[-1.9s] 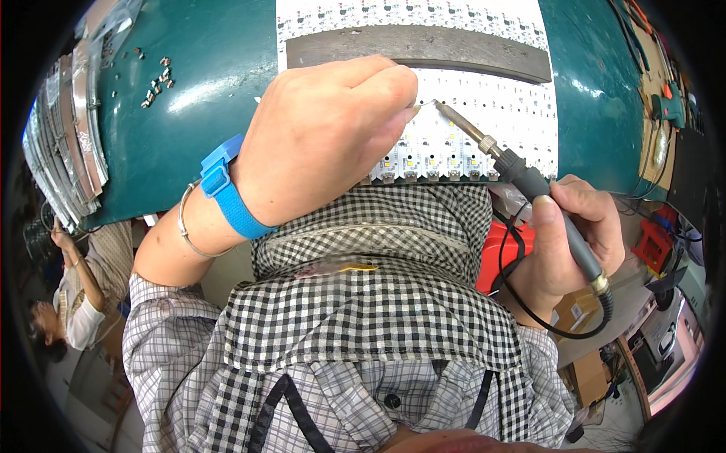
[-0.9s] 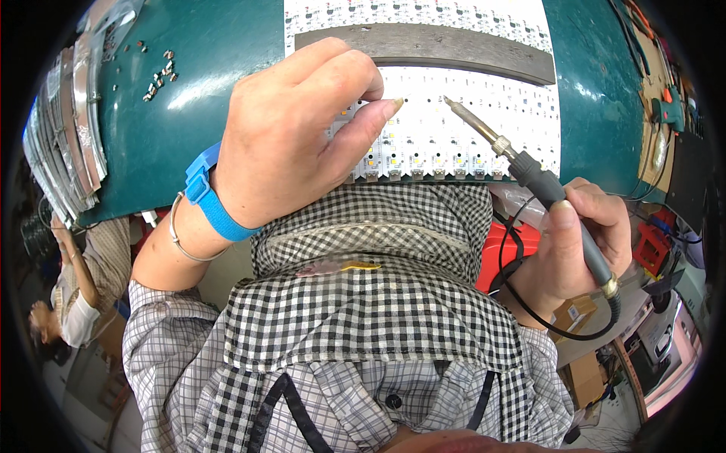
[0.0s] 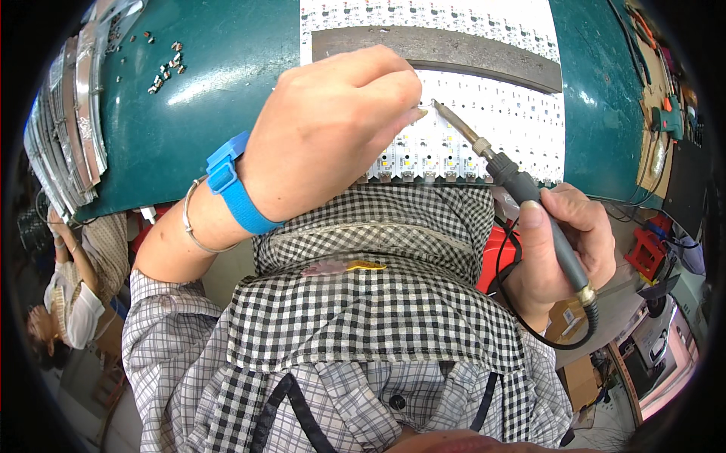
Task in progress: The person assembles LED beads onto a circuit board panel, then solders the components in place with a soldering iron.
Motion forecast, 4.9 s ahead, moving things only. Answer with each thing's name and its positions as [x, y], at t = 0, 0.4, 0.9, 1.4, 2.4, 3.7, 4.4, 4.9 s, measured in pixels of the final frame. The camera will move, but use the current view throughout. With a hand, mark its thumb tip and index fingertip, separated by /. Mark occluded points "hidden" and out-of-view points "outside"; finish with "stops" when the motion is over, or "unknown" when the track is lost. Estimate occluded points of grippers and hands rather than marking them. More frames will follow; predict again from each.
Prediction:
gray-handled soldering iron: [513, 180] [524, 183] [504, 176] [523, 178] [491, 172] [539, 165] [494, 168] [478, 170]
thin solder wire: [424, 108] [390, 104] [408, 106] [402, 105] [394, 108] [363, 98] [372, 104] [375, 106]
left hand: [404, 108]/[401, 101] [377, 102]/[369, 102] [388, 109]/[384, 104] [377, 107]/[368, 103] [376, 110]/[373, 103] [355, 101]/[343, 98] [354, 106]/[352, 107] [357, 108]/[355, 106]
right hand: [518, 202]/[547, 196] [537, 205]/[561, 199] [515, 196]/[542, 191] [534, 199]/[559, 196] [499, 193]/[528, 190] [565, 210]/[584, 181] [510, 187]/[540, 191] [482, 194]/[522, 194]

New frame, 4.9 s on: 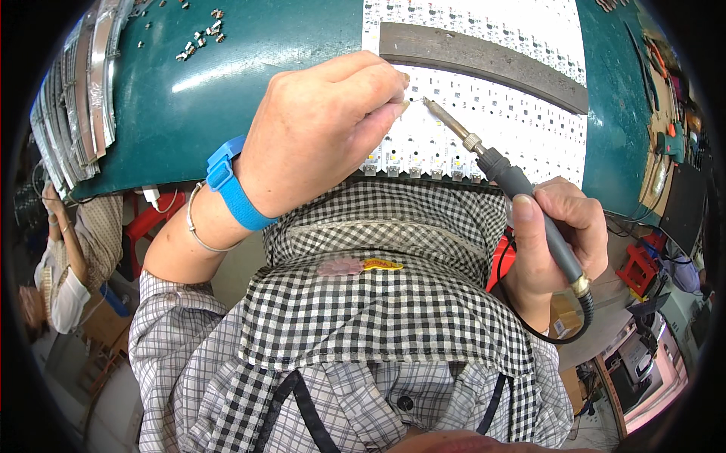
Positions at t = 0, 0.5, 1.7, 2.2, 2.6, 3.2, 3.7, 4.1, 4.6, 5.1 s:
gray-handled soldering iron: [505, 174] [499, 179] hidden hidden [601, 173] [516, 182] [497, 170] [489, 168] stops
thin solder wire: [411, 102] [409, 106] [314, 108] [331, 109] [371, 108] [392, 112] [384, 102] [386, 102] [393, 97] [371, 96]
left hand: [392, 102]/[391, 99] [394, 106]/[392, 102] [291, 119]/[284, 126] [307, 120]/[303, 122] [357, 116]/[348, 120] [368, 113]/[363, 115] [363, 104]/[358, 106] [369, 103]/[365, 102] [377, 100]/[373, 95] [354, 101]/[350, 101]

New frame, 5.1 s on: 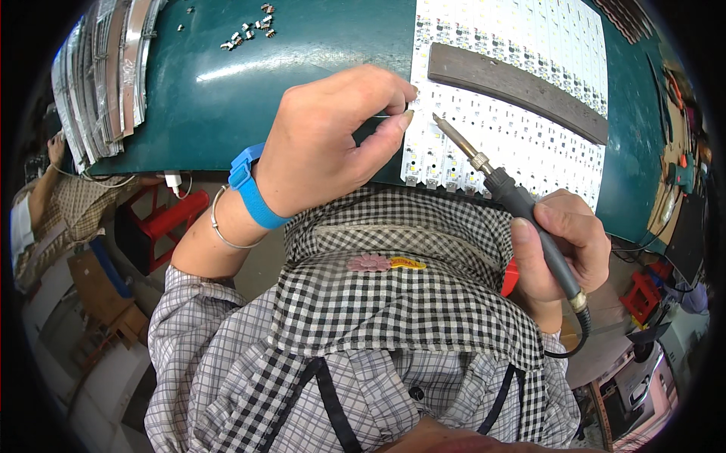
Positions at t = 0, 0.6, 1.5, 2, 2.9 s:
gray-handled soldering iron: [509, 193] [496, 186] [516, 190] [682, 200] hidden
thin solder wire: [412, 111] [412, 115] [406, 119] [403, 122] [380, 125]
left hand: [395, 113]/[392, 114] [399, 119]/[391, 117] [399, 118]/[391, 118] [396, 120]/[387, 122] [377, 124]/[369, 122]
right hand: [509, 217]/[546, 216] [494, 207]/[532, 207] [516, 215]/[549, 213] [687, 250]/[686, 228] unknown

